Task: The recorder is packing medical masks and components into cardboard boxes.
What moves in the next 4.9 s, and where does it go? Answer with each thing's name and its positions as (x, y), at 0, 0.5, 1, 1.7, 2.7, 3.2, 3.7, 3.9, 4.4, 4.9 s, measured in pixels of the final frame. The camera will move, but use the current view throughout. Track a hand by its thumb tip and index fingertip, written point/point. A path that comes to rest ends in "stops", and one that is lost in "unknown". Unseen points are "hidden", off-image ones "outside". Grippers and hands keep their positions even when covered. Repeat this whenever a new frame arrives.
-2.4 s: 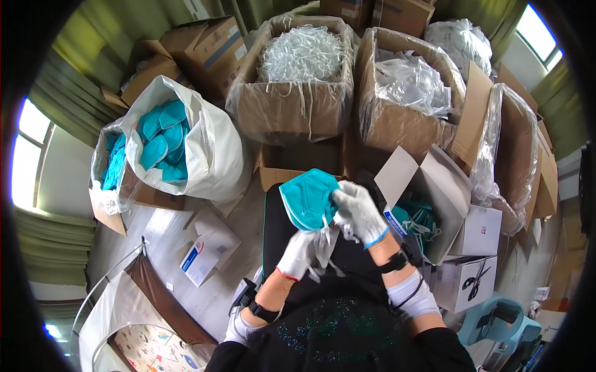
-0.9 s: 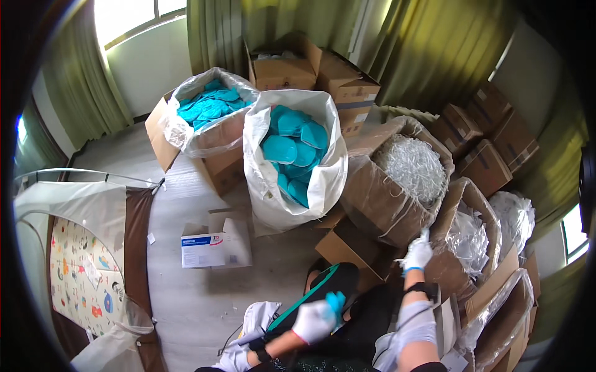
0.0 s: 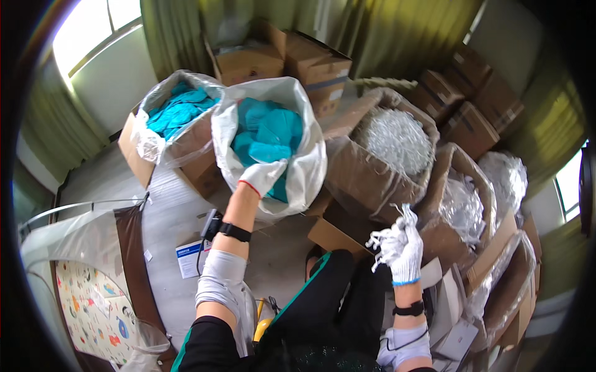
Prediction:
bunch of white elastic straps: (388, 242) (391, 239) (394, 247) (400, 263) (385, 295) (398, 306) (457, 303) (460, 285) (432, 277) (426, 276)
left hand: (272, 162)/(278, 161) (349, 231)/(347, 219) (361, 244)/(360, 243) (371, 259)/(370, 259) (385, 303)/(381, 299) (387, 313)/(382, 318) (347, 277)/(338, 282) (380, 274)/(377, 284) (420, 298)/(416, 306) (413, 289)/(408, 296)
right hand: (411, 217)/(403, 221) (416, 213)/(413, 222) (418, 221)/(410, 228) (445, 254)/(440, 252) (387, 296)/(380, 297) (394, 307)/(391, 314) (465, 295)/(461, 302) (480, 268)/(478, 282) (457, 257)/(454, 273) (450, 263)/(441, 268)

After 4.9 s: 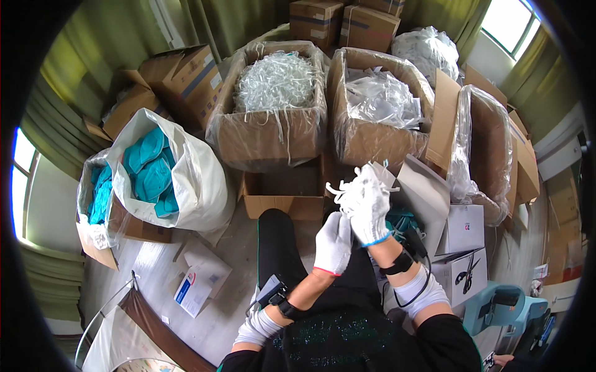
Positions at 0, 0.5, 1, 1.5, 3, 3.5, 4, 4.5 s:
bunch of white elastic straps: (350, 195) (334, 224) (316, 259) (329, 285) (330, 222) (305, 214) (240, 93) hidden
left hand: (346, 217)/(348, 225) (305, 234)/(304, 245) (319, 253)/(312, 253) (316, 281)/(315, 284) (325, 208)/(338, 212) (304, 224)/(304, 234) (252, 108)/(244, 104) (244, 123)/(244, 125)
right hand: (369, 167)/(361, 178) (412, 164)/(408, 179) (311, 237)/(315, 239) (323, 282)/(323, 288) (338, 205)/(331, 206) (340, 209)/(334, 213) (327, 246)/(327, 245) (327, 246)/(328, 245)

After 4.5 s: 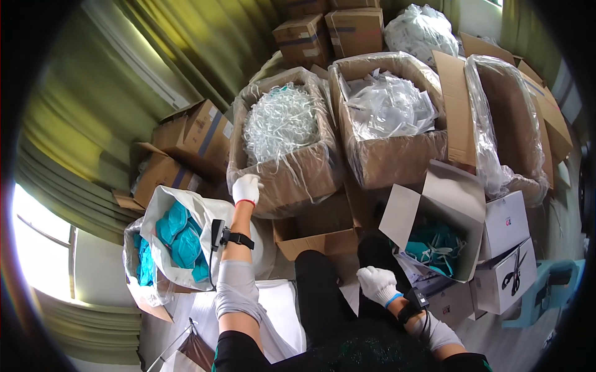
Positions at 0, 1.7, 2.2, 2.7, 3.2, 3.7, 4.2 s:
stack of teal masks: hidden (436, 239) (396, 207) (394, 224) (365, 221) (349, 236) (351, 261)
bunch of white elastic straps: hidden (432, 267) (406, 245) (397, 269) (390, 260) (379, 267) (373, 223)
left hand: (255, 178)/(257, 178) (416, 239)/(418, 228) (377, 212)/(379, 203) (399, 238)/(400, 232) (359, 229)/(365, 233) (360, 236)/(360, 234) (333, 270)/(358, 290)
right hand: (362, 278)/(363, 277) (458, 244)/(455, 241) (448, 253)/(445, 247) (411, 217)/(417, 208) (390, 250)/(380, 251) (379, 226)/(375, 237) (382, 214)/(367, 211)

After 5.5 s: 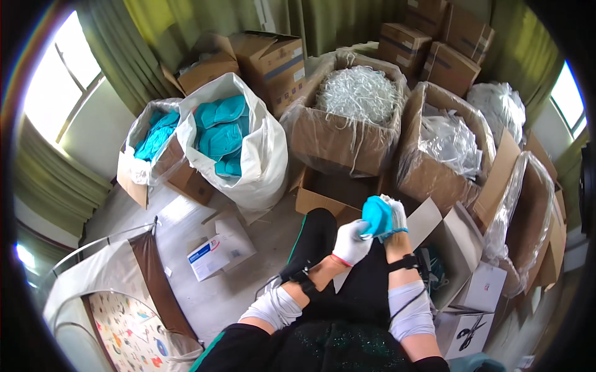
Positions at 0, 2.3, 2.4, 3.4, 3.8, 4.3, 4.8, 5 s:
stack of teal masks: (377, 217) (340, 203) (346, 205) (362, 200) (295, 237) (222, 129) (226, 119) (226, 119)
bunch of white elastic straps: (391, 221) (366, 222) (367, 238) (381, 190) (448, 179) (407, 226) (410, 211) (410, 214)
left hand: (370, 232)/(370, 231) (334, 206)/(339, 202) (333, 203)/(344, 201) (366, 199)/(361, 205) (281, 232)/(285, 226) (225, 134)/(213, 146) (371, 223)/(378, 203) (381, 217)/(397, 217)
right hand: (368, 207)/(370, 206) (361, 221)/(366, 222) (362, 215)/(365, 222) (371, 192)/(375, 198) (460, 166)/(449, 156) (428, 197)/(417, 201) (432, 177)/(429, 190) (431, 180)/(427, 191)

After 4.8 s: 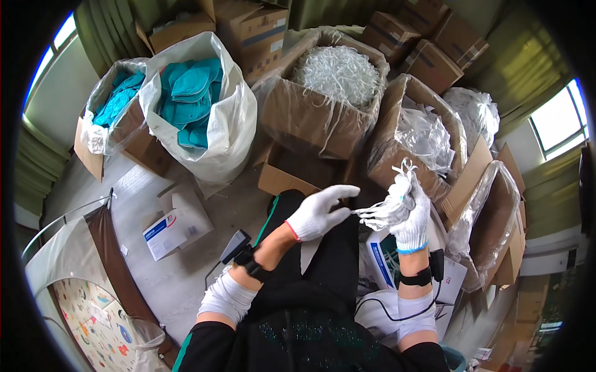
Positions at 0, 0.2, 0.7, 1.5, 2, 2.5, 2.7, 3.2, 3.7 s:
bunch of white elastic straps: (389, 204) (389, 206) (392, 206) (364, 210) (368, 278) (425, 239) (410, 235) (398, 235) (375, 243)
left hand: (346, 212)/(355, 192) (360, 208)/(372, 208) (354, 214)/(347, 219) (361, 212)/(356, 232) (348, 282)/(336, 295) (319, 241)/(319, 246) (355, 223)/(363, 231) (371, 235)/(377, 260) (361, 245)/(352, 260)
right hand: (414, 173)/(411, 185) (413, 175)/(408, 185) (414, 184)/(404, 189) (364, 206)/(358, 204) (370, 272)/(371, 285) (438, 214)/(441, 231) (429, 202)/(434, 222) (423, 201)/(425, 218) (378, 237)/(379, 242)

